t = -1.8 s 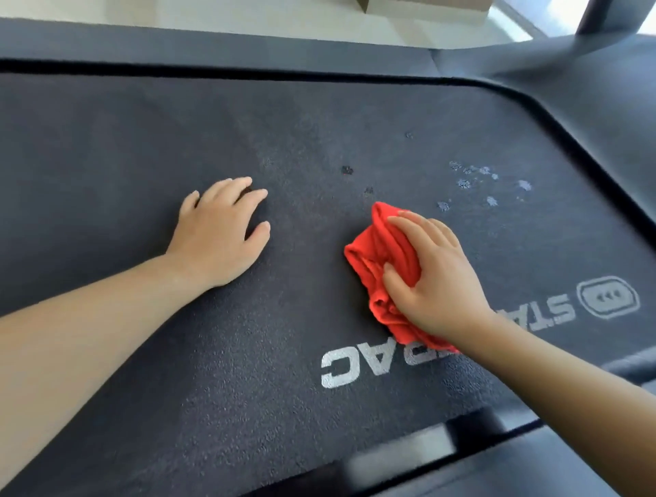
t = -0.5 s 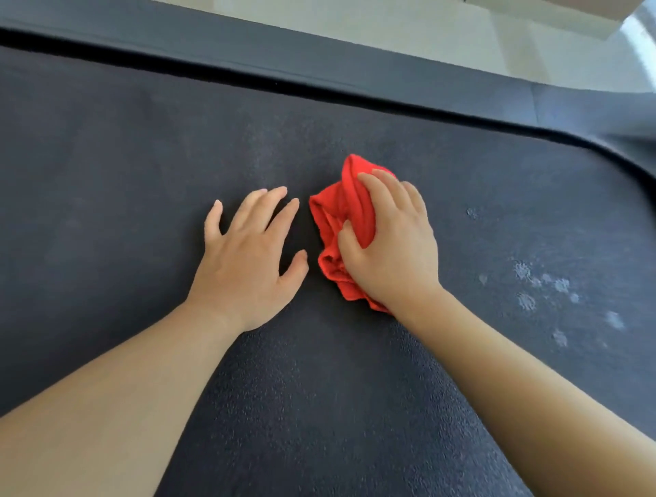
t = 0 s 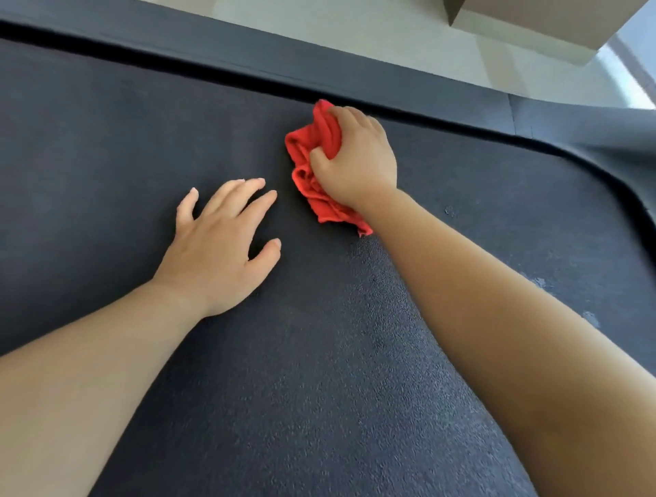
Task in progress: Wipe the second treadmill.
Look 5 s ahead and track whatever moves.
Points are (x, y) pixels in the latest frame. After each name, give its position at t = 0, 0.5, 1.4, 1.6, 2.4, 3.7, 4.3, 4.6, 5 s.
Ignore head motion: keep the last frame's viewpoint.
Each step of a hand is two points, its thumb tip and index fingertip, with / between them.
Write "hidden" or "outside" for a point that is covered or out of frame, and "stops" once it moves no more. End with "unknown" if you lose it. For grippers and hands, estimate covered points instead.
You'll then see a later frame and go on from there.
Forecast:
red cloth rag: (323, 167) (429, 379) (394, 173) (389, 155) (486, 489) outside (557, 414) (535, 318) (501, 239)
left hand: (276, 236)/(272, 190) (326, 293)/(307, 239) (362, 187)/(352, 150) (363, 188)/(354, 151) (386, 339)/(378, 285) (423, 479)/(412, 397) (494, 376)/(484, 316) (471, 266)/(457, 223) (444, 178)/(427, 151)
right hand: (316, 148)/(326, 108) (431, 380)/(422, 309) (393, 156)/(397, 118) (388, 139)/(391, 101) outside/(477, 402) outside/(539, 447) (567, 410)/(573, 347) (543, 308)/(553, 261) (510, 229)/(513, 187)

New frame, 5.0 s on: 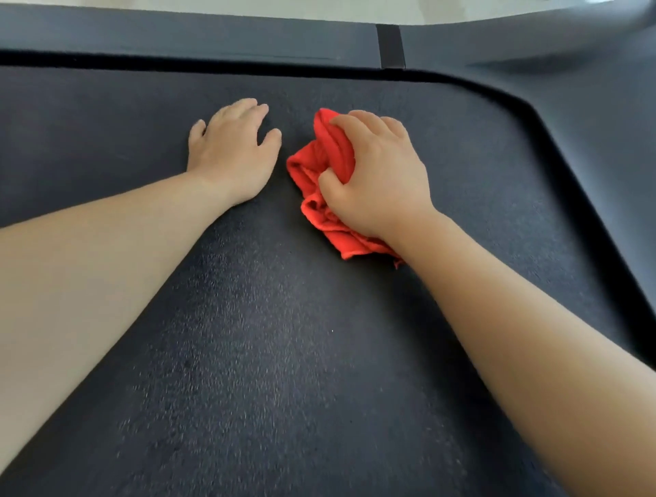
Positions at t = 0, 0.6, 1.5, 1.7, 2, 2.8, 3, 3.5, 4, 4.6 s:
red cloth rag: (332, 184) (300, 116) (457, 345) (427, 260) (394, 169) (379, 127) (410, 119) (458, 128) (490, 222) (437, 368)
left hand: (268, 125)/(256, 98) (258, 124)/(241, 95) (349, 237)/(327, 185) (350, 208)/(339, 163) (333, 117)/(318, 92) (331, 118)/(322, 87) (330, 116)/(321, 86) (418, 144)/(410, 110) (410, 175)/(406, 140) (348, 283)/(354, 235)
right hand: (328, 167)/(334, 119) (294, 96)/(300, 59) (460, 338)/(460, 257) (423, 249)/(435, 189) (392, 151)/(402, 113) (380, 107)/(385, 77) (412, 100)/(418, 67) (467, 107)/(477, 78) (492, 210)/(510, 161) (438, 372)/(456, 294)

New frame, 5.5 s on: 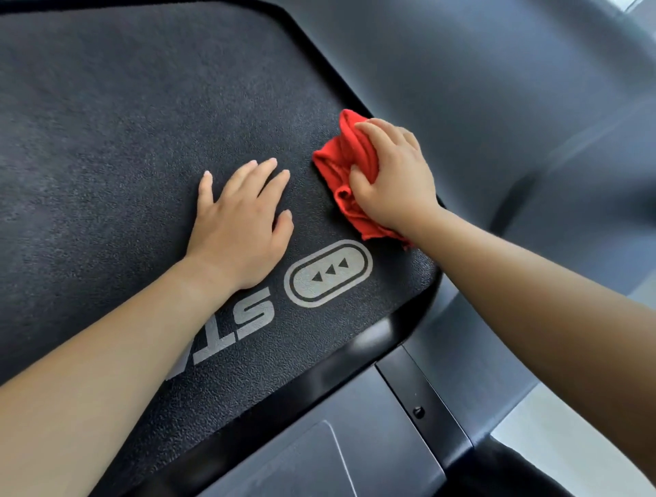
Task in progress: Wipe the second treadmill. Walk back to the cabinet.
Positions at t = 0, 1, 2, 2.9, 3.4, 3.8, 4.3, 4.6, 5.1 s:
red cloth rag: (355, 176) (3, 352) hidden hidden hidden hidden hidden hidden hidden
left hand: (286, 209)/(285, 169) outside unknown
right hand: (354, 169)/(356, 126) outside unknown

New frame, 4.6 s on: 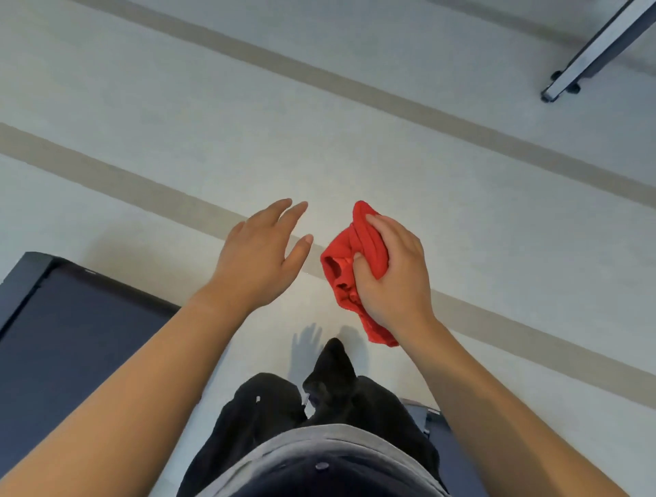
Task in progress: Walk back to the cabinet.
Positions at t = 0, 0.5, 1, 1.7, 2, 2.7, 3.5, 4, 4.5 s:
red cloth rag: (357, 271) (348, 107) outside outside outside outside outside outside outside
left hand: (306, 235)/(302, 202) (297, 73)/(287, 53) outside outside outside outside outside outside outside
right hand: (355, 251)/(367, 215) (344, 88)/(351, 52) outside outside outside outside outside outside outside

